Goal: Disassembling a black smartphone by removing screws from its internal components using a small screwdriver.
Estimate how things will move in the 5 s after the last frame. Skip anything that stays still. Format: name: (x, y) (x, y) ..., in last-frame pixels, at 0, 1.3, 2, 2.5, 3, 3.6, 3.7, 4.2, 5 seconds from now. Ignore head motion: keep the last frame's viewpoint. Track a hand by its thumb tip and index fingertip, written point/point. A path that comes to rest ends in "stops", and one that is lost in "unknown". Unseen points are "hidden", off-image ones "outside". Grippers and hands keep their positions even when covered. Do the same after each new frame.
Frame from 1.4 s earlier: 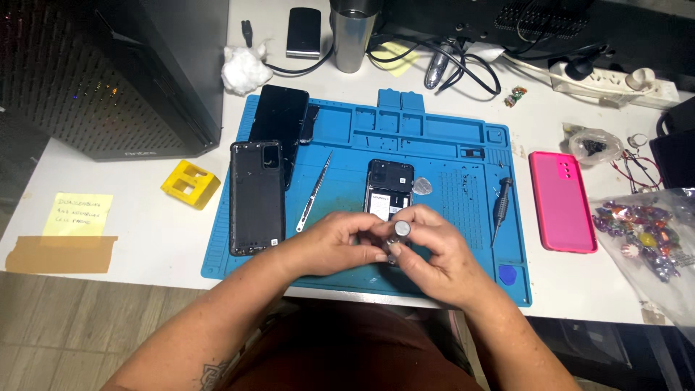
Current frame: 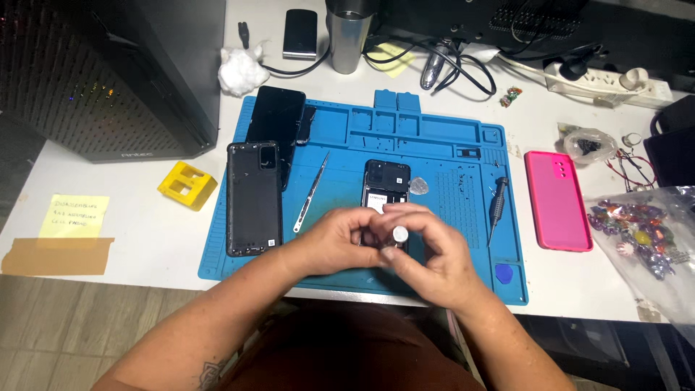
gray precision screwdriver with silver cap: (396, 239) (398, 237) (402, 242) (396, 241) (402, 240) (400, 242) (401, 241) (424, 234) (418, 239)
left hand: (391, 263)/(389, 242) (396, 265)/(392, 240) (396, 265)/(402, 243) (398, 270)/(390, 243) (397, 263)/(392, 239) (394, 269)/(396, 239) (389, 263)/(397, 240) (382, 244)/(397, 237) (387, 247)/(400, 244)
right hand: (381, 251)/(385, 230) (378, 254)/(394, 237) (382, 254)/(382, 227) (382, 253)/(384, 237) (380, 252)/(389, 235) (382, 254)/(384, 236) (381, 253)/(384, 236) (416, 238)/(421, 224) (400, 247)/(407, 233)

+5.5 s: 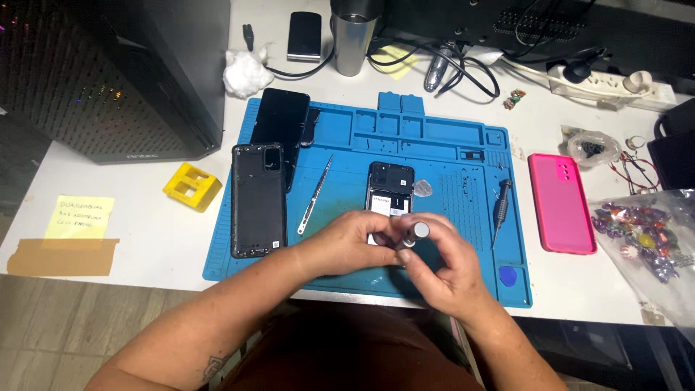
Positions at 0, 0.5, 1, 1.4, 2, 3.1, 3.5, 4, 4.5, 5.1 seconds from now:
gray precision screwdriver with silver cap: (412, 238) (417, 235) (418, 235) (416, 239) (424, 236) (511, 235) (504, 235) (507, 238) (480, 235) (409, 235)
black phone back cover: (258, 200) (258, 200) (258, 200) (258, 200) (258, 200) (249, 195) (245, 194) (243, 192) (250, 196) (250, 196)
left hand: (403, 264)/(404, 249) (400, 260)/(405, 245) (397, 255)/(407, 241) (404, 262)/(401, 243) (396, 256)/(404, 238) (411, 144)/(416, 144) (411, 134)/(413, 139) (421, 119)/(433, 127) (396, 184)/(404, 176) (365, 241)/(382, 241)
right hand: (400, 249)/(402, 224) (405, 248)/(411, 227) (408, 245)/(409, 224) (400, 250)/(406, 230) (408, 246)/(414, 226) (499, 237)/(510, 223) (493, 238)/(502, 223) (491, 241)/(501, 227) (467, 244)/(473, 225) (395, 242)/(399, 226)

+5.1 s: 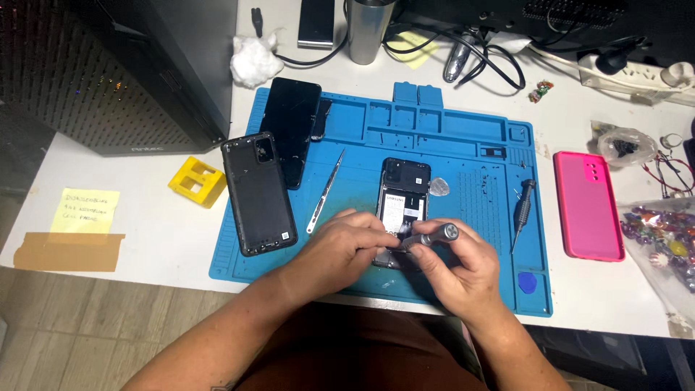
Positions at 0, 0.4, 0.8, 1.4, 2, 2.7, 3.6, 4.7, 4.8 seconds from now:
gray precision screwdriver with silver cap: (428, 239) (426, 238) (426, 241) (410, 233) (417, 237) (415, 239) (419, 238) stops
left hand: (380, 244)/(398, 244) (383, 243)/(398, 244) (384, 243)/(398, 245) (388, 248)/(400, 231) (412, 260)/(408, 237) (414, 261)/(406, 238) (408, 258)/(411, 240) stops
right hand: (412, 246)/(418, 229) (412, 244)/(416, 228) (411, 245)/(414, 230) (400, 243)/(394, 227) (391, 250)/(404, 225) (391, 249)/(401, 233) (411, 247)/(405, 221) (404, 249)/(403, 227) (404, 249)/(404, 226)

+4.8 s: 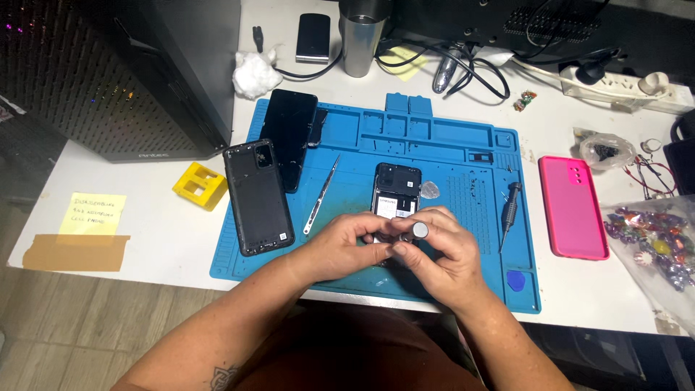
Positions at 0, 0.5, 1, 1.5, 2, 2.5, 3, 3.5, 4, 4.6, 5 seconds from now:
right hand: (394, 244)/(394, 223) (394, 244)/(393, 217) (387, 250)/(389, 219) (390, 246)/(390, 225) (396, 241)/(394, 215) (401, 243)/(399, 215) (386, 247)/(391, 230) (388, 245)/(392, 228) (390, 245)/(396, 219) (396, 245)/(401, 210) (396, 242)/(390, 229)

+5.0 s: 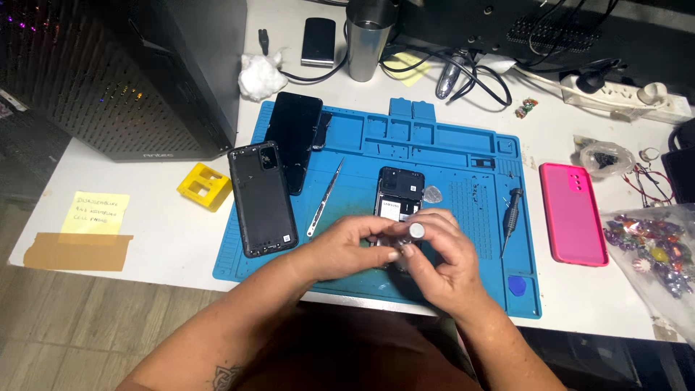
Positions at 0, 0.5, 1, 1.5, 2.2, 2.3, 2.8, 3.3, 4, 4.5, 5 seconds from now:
gray precision screwdriver with silver cap: (408, 237) (405, 238) (400, 235) (409, 235) (408, 235) (408, 235) (408, 236) (403, 240) (410, 238) (429, 232) (432, 230)
left hand: (398, 255)/(406, 242) (403, 259)/(407, 246) (404, 263)/(401, 242) (397, 257)/(405, 238) (395, 257)/(402, 242) (395, 257)/(402, 242) (395, 258)/(401, 242) (400, 257)/(405, 247) (393, 258)/(403, 241) (384, 249)/(388, 254) (384, 246)/(388, 251)
right hand: (401, 245)/(395, 232) (393, 250)/(401, 209) (394, 244)/(397, 230) (404, 243)/(400, 232) (403, 242)/(401, 233) (402, 244)/(400, 232) (403, 243)/(397, 231) (394, 251)/(403, 218) (401, 246)/(408, 233) (418, 237)/(429, 228) (421, 237)/(432, 226)

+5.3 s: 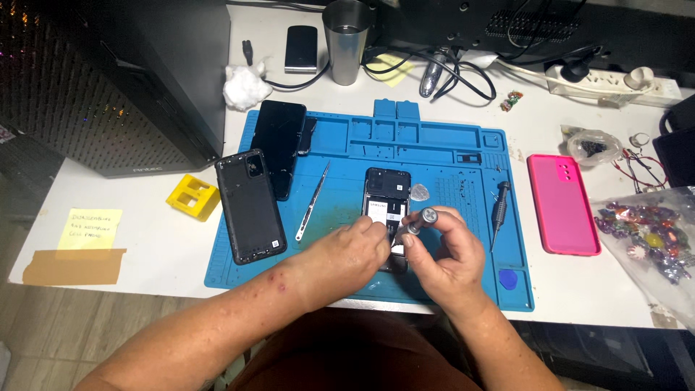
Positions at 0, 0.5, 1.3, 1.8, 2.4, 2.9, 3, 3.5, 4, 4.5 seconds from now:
gray precision screwdriver with silver cap: (416, 226) (422, 225) (461, 239) (457, 236) (410, 236) (386, 238) (395, 231) (404, 241) (416, 254) (408, 256)
left hand: (374, 248)/(375, 250) (372, 250)/(375, 250) (424, 122)/(427, 130) (421, 122)/(420, 130) (361, 270)/(372, 234) (353, 273)/(365, 243) (353, 273)/(361, 232) (343, 264)/(351, 259) (344, 287)/(356, 267) (342, 284)/(362, 261)
right hand: (406, 233)/(417, 222) (412, 233)/(423, 220) (453, 250)/(468, 232) (448, 248)/(461, 229) (407, 251)/(417, 231) (382, 249)/(391, 232) (390, 244)/(399, 228) (400, 252)/(410, 234) (413, 261)/(427, 247) (404, 264)/(418, 251)

